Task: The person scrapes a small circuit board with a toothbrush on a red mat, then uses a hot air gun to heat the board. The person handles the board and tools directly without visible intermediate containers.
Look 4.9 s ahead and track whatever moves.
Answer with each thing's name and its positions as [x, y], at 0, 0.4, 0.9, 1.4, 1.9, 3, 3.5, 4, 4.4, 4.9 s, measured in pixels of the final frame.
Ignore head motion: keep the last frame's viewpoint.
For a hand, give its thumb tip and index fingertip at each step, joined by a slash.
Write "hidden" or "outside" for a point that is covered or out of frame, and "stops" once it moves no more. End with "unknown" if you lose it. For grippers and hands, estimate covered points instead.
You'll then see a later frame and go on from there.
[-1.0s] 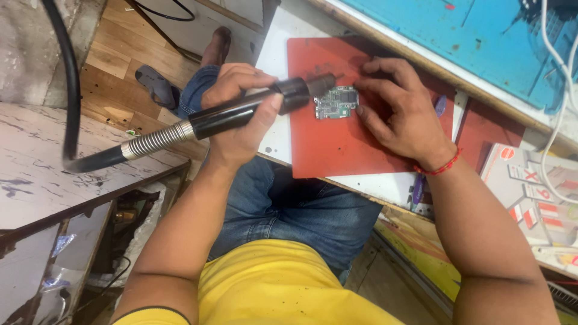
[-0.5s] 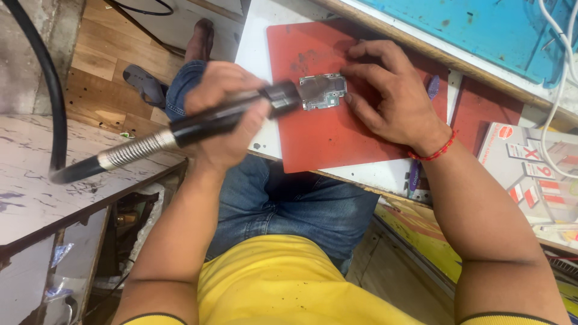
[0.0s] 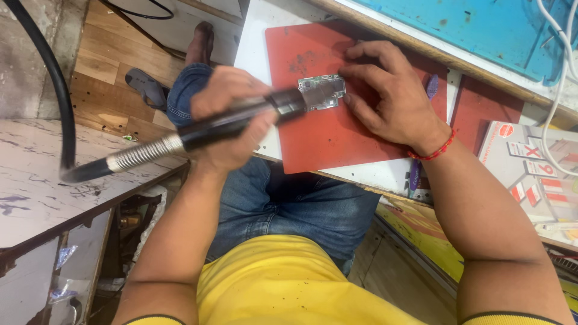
black hot air gun with hose: [235, 120] [223, 113] [226, 115] [232, 118] [234, 125] [227, 117] [227, 113] [230, 127] [230, 128] [234, 128]
left hand: [274, 112]/[266, 101] [261, 97]/[252, 84] [262, 100]/[256, 90] [270, 106]/[260, 96] [276, 116]/[269, 103] [268, 105]/[259, 98] [263, 106]/[255, 90] [270, 108]/[260, 94] [269, 119]/[259, 106] [271, 123]/[262, 109]
right hand: [350, 98]/[345, 72] [351, 99]/[346, 72] [350, 99]/[345, 73] [351, 95]/[346, 69] [351, 95]/[346, 70] [349, 100]/[342, 71] [354, 89]/[350, 65] [352, 103]/[346, 73] [351, 115]/[346, 86] [353, 118]/[346, 89]

